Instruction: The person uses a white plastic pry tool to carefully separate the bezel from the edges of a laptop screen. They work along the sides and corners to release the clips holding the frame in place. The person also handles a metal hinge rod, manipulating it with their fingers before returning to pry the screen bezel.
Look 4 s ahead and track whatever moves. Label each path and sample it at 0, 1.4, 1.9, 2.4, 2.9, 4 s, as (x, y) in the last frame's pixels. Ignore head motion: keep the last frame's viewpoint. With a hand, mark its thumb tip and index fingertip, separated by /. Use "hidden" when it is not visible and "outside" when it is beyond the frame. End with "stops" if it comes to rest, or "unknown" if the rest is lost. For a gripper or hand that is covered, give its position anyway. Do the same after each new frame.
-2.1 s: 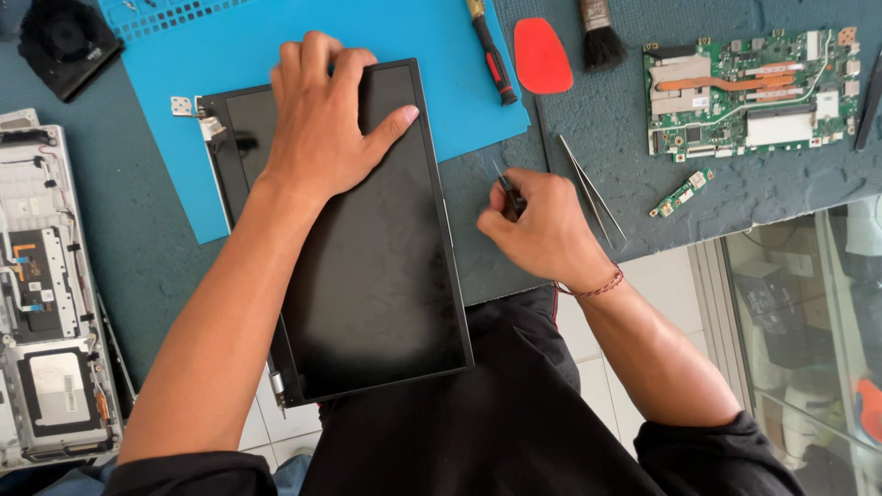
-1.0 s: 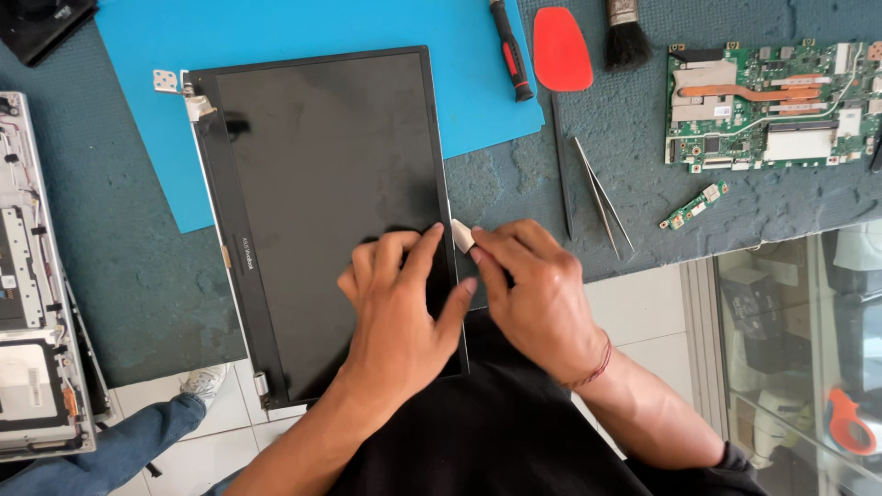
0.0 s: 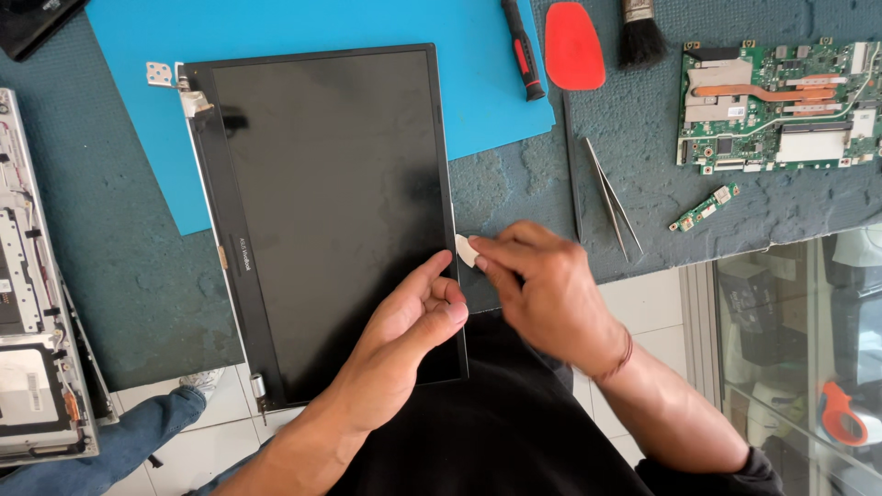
black laptop screen with bezel and hinges: (336, 225) (335, 223) (318, 203) (318, 194) (318, 191) (312, 203)
pry tool with pale blade and black handle: (485, 260) (499, 309) (501, 298) (494, 285) (485, 285) (482, 316)
left hand: (453, 308)/(451, 250) (466, 382)/(455, 300) (455, 331)/(453, 282) (462, 314)/(450, 286) (470, 327)/(450, 307) (474, 365)/(445, 343)
right hand: (483, 261)/(466, 242) (498, 312)/(491, 292) (489, 296)/(481, 269) (481, 285)/(472, 261) (476, 286)/(464, 266) (471, 317)/(460, 304)

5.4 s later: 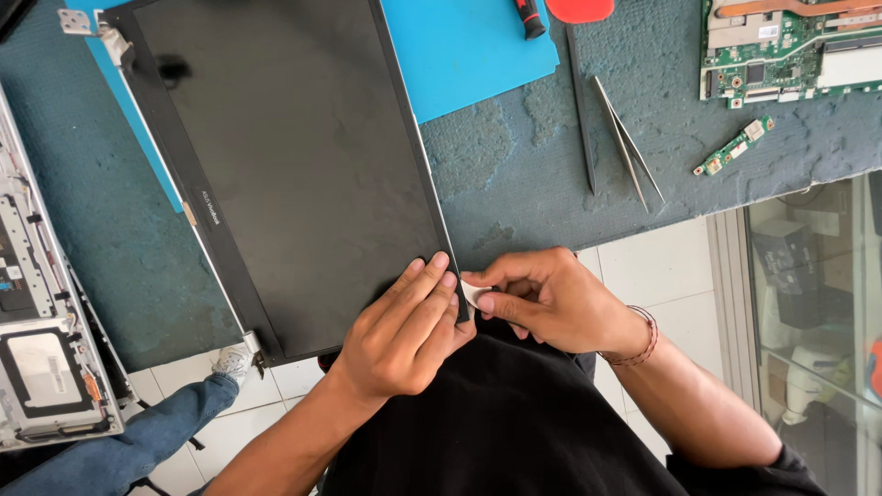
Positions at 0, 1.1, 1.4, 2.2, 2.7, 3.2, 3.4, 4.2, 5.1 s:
black laptop screen with bezel and hinges: (300, 158) (302, 149) (301, 148) (301, 150) (301, 145) (298, 155) (327, 159) (340, 114) (381, 236)
pry tool with pale blade and black handle: (491, 293) (480, 305) (477, 305) (469, 303) (462, 302) (467, 321) (518, 298) (604, 108) (526, 102)
left hand: (459, 298)/(457, 301) (462, 321)/(432, 328) (463, 325)/(428, 339) (461, 322)/(435, 340) (455, 322)/(442, 324) (422, 292)/(427, 290) (470, 252)/(464, 256) (490, 27)/(477, 44) (391, 89)/(394, 105)
right hand: (483, 305)/(470, 295) (468, 309)/(475, 313) (466, 309)/(471, 314) (457, 304)/(459, 301) (459, 303)/(453, 294) (436, 337)/(451, 338) (492, 301)/(492, 302) (566, 114)/(564, 89) (523, 100)/(527, 106)

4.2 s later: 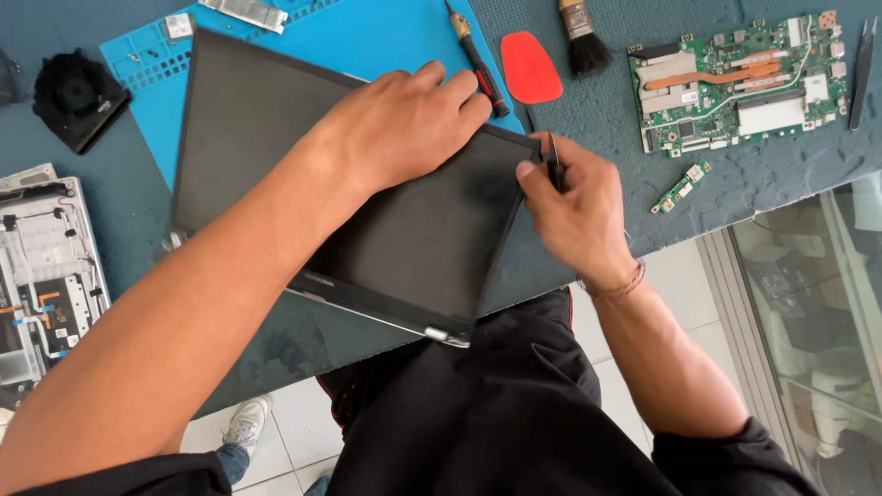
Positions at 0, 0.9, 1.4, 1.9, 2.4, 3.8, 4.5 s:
black laptop screen with bezel and hinges: (345, 186) (383, 282) (374, 279) (380, 282) (395, 277) (404, 265) (409, 273)
pry tool with pale blade and black handle: (555, 164) (495, 164) (475, 159) (478, 154) (513, 169) (457, 136) (473, 159)
left hand: (456, 114)/(448, 125) (384, 163)/(387, 175) (393, 164)/(397, 171) (433, 146)/(430, 131) (443, 146)/(445, 139) (411, 149)/(404, 145) (436, 147)/(417, 153)
right hand: (526, 171)/(522, 152) (492, 162)/(496, 166) (489, 171)/(501, 170) (494, 168)/(503, 170) (505, 179)/(505, 155) (500, 126)/(496, 142) (479, 184)/(471, 144)

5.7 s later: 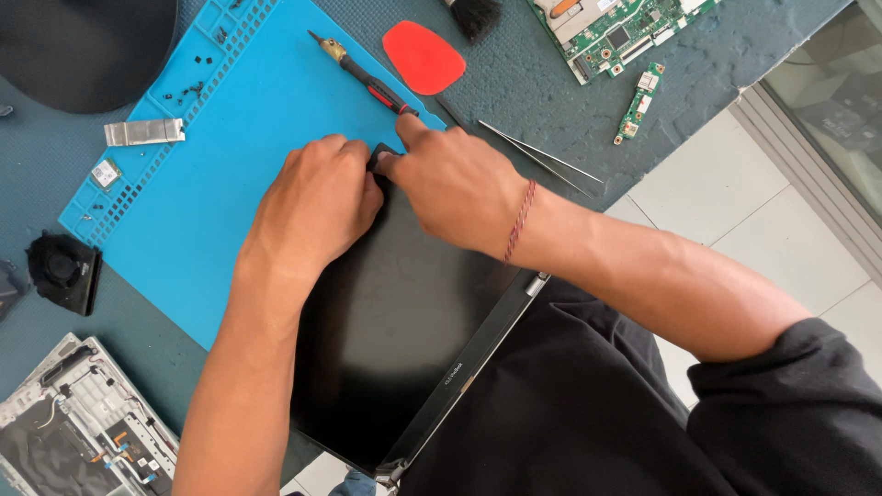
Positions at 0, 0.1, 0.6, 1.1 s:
pry tool with pale blade and black handle: (391, 163) (399, 161) (420, 167) (439, 172)
left hand: (356, 179)/(353, 175) (355, 182)/(353, 174) (351, 185)/(354, 181) (348, 189)/(340, 193)
right hand: (427, 179)/(402, 170) (430, 184)/(395, 164) (422, 161)/(415, 175) (433, 203)/(455, 173)

